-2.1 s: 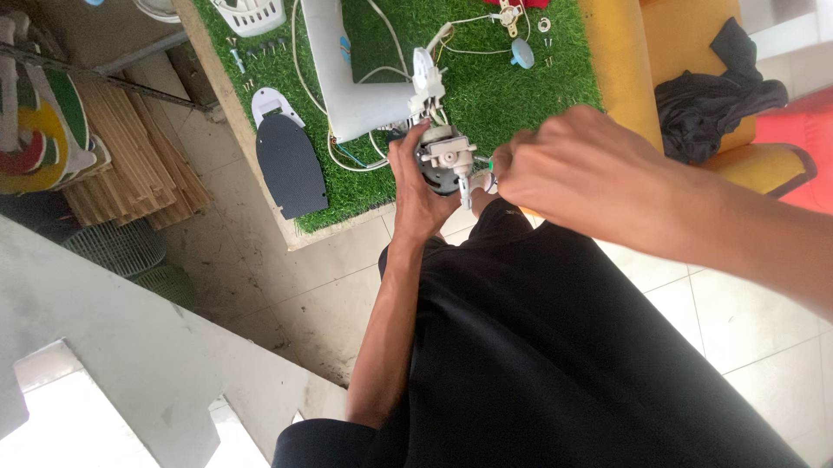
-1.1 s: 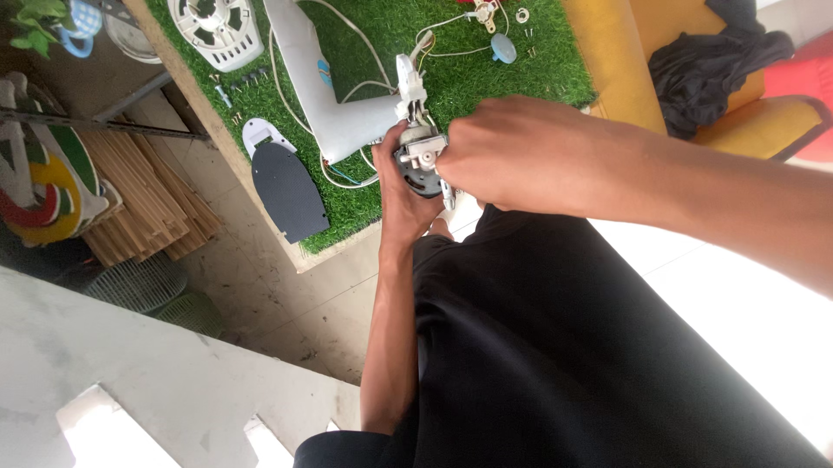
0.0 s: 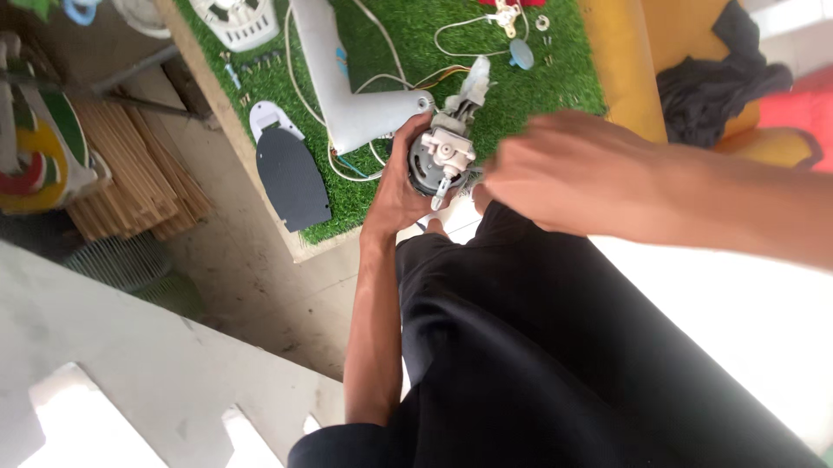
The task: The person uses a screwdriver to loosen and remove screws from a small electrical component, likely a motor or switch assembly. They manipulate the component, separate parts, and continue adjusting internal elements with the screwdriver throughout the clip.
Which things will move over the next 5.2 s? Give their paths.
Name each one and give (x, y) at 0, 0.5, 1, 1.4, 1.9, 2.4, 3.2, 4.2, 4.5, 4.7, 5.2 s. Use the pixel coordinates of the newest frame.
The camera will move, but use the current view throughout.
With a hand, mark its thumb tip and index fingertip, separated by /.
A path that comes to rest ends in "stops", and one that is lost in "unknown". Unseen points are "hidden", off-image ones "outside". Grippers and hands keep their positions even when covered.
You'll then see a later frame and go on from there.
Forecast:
grey fan motor with white gearbox: (442, 156) (448, 152) (471, 151) (483, 162) (473, 153) (478, 156) (482, 160) (483, 154) (484, 154) (479, 156) (476, 153)
green-handled screwdriver: hidden (543, 146) (616, 146) (599, 168) (594, 165) (588, 159) (591, 150) (590, 144) (591, 133) (569, 138) (574, 134)
left hand: (458, 201)/(427, 115) (464, 198)/(439, 127) (468, 198)/(467, 128) (499, 202)/(444, 150) (505, 179)/(442, 153) (503, 177)/(445, 151) (506, 179)/(449, 155) (512, 179)/(453, 150) (512, 180)/(453, 149) (510, 179)/(450, 149) (504, 175)/(445, 146)
right hand: (535, 187)/(487, 195) (551, 170)/(524, 135) (647, 159)/(615, 143) (623, 181)/(585, 162) (619, 176)/(575, 159) (610, 169)/(570, 154) (609, 149)/(577, 148) (602, 147)/(595, 153) (614, 141)/(579, 117) (613, 131)/(553, 125) (600, 126)/(569, 123)

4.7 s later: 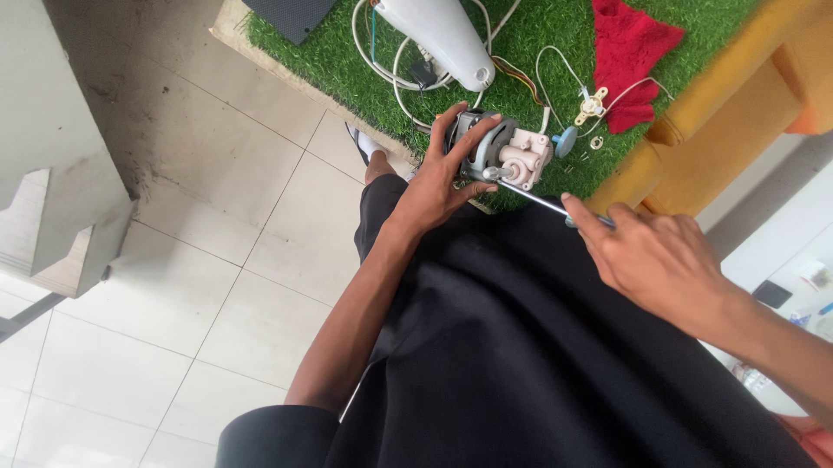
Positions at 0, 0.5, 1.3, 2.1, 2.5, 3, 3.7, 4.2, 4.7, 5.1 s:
green-handled screwdriver: (565, 213) (578, 215) (573, 209) (577, 213) (583, 218) (580, 212) (576, 209) (590, 217) stops
right hand: (593, 241)/(567, 194) (598, 228)/(584, 204) (603, 225)/(600, 203) (597, 236)/(600, 214) (603, 243)/(609, 215) (613, 221)/(614, 201) (619, 220)/(609, 210) (607, 242)/(613, 215) (594, 235)/(614, 203) (606, 225)/(614, 204)

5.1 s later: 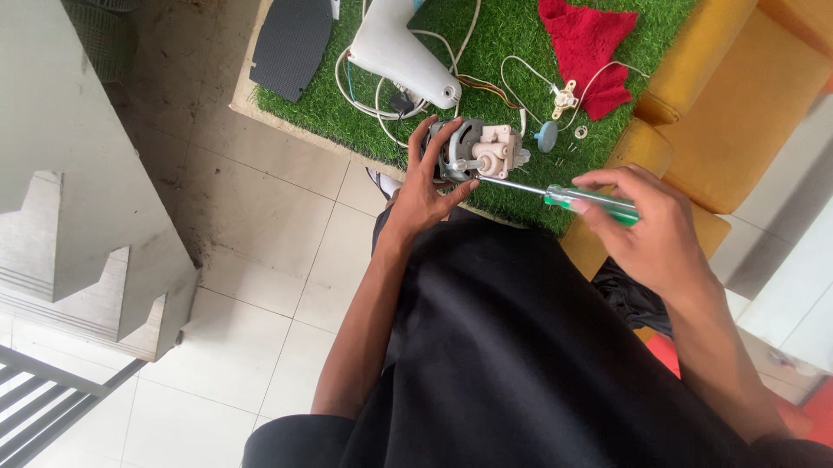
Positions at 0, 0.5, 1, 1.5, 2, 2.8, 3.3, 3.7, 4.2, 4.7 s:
left hand: (480, 184)/(459, 119) (480, 186)/(460, 122) (480, 186)/(461, 121) (484, 185)/(463, 121) (484, 182)/(458, 144) (480, 186)/(478, 173) (479, 185)/(478, 170) stops
right hand: (577, 202)/(581, 181) (590, 195)/(588, 187) (576, 205)/(579, 175) (581, 211)/(587, 181) (589, 206)/(603, 179) (586, 203)/(591, 172) (598, 195)/(592, 178) (585, 199)/(592, 188) (601, 184)/(599, 185) (580, 208)/(593, 189)

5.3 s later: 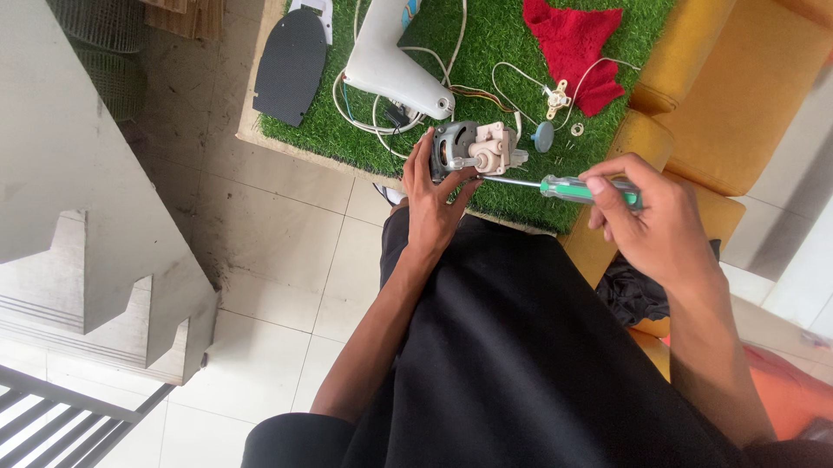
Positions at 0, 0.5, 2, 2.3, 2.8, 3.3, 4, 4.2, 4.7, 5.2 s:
grey fan motor with white gearbox: (472, 148) (473, 149) (472, 153) (469, 150) (462, 149) (463, 149) (465, 151) (465, 151) (481, 175) (476, 187)
green-handled screwdriver: (556, 187) (555, 187) (511, 191) (511, 193) (582, 226) (585, 228) (580, 178) (612, 178) (630, 159) (565, 203)
left hand: (477, 185)/(474, 170) (476, 186)/(473, 170) (473, 193)/(471, 178) (473, 194)/(473, 176) (469, 196)/(467, 177) (467, 191)/(468, 177) (466, 191)/(470, 178) (462, 188)/(468, 178) (478, 209)/(467, 148) (478, 217)/(481, 159)
right hand: (587, 183)/(585, 177) (583, 205)/(591, 174) (479, 185)/(485, 194) (482, 187)/(481, 186) (570, 199)/(565, 192) (573, 200)/(569, 195) (563, 182)/(563, 177) (588, 168)/(585, 165) (659, 168)/(643, 153) (579, 218)/(580, 198)

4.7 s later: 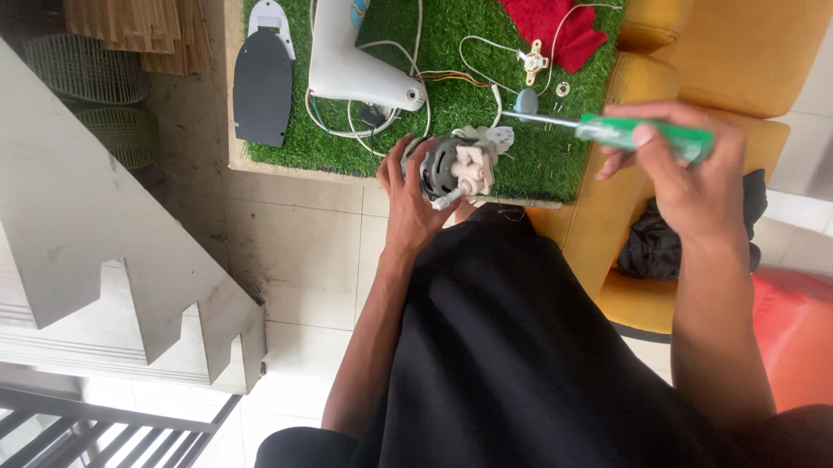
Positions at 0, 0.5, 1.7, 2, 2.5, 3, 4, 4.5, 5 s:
green-handled screwdriver: (599, 129) (547, 183) (539, 193) (536, 194) (532, 183) (536, 184) (533, 182) (531, 194) (536, 184)
left hand: (463, 201)/(432, 145) (465, 209)/(451, 152) (459, 211)/(465, 157) (458, 208)/(467, 158) (451, 212)/(465, 159) (454, 168)/(466, 155) (457, 165)/(463, 159) (457, 167)/(464, 162) (455, 167)/(463, 167)
right hand: (632, 134)/(613, 119) (564, 196)/(563, 174) (560, 194)/(541, 198) (546, 202)/(540, 188) (552, 200)/(537, 170) (565, 196)/(551, 175) (558, 205)/(559, 178) stops

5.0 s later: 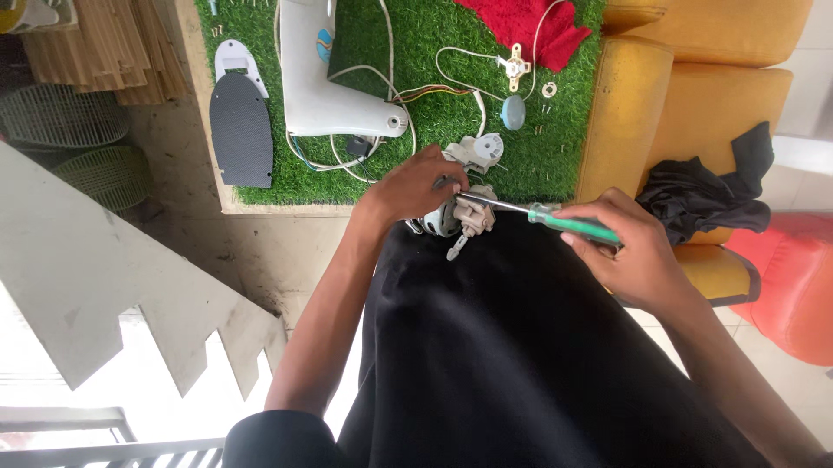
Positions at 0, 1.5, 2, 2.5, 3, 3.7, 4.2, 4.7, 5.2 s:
right hand: (562, 234)/(557, 208) (563, 230)/(567, 200) (563, 225)/(562, 207) (566, 230)/(569, 200) (568, 221)/(568, 199) (573, 219)/(576, 194) (578, 216)/(573, 198) (569, 230)/(575, 192) (578, 223)/(568, 204)

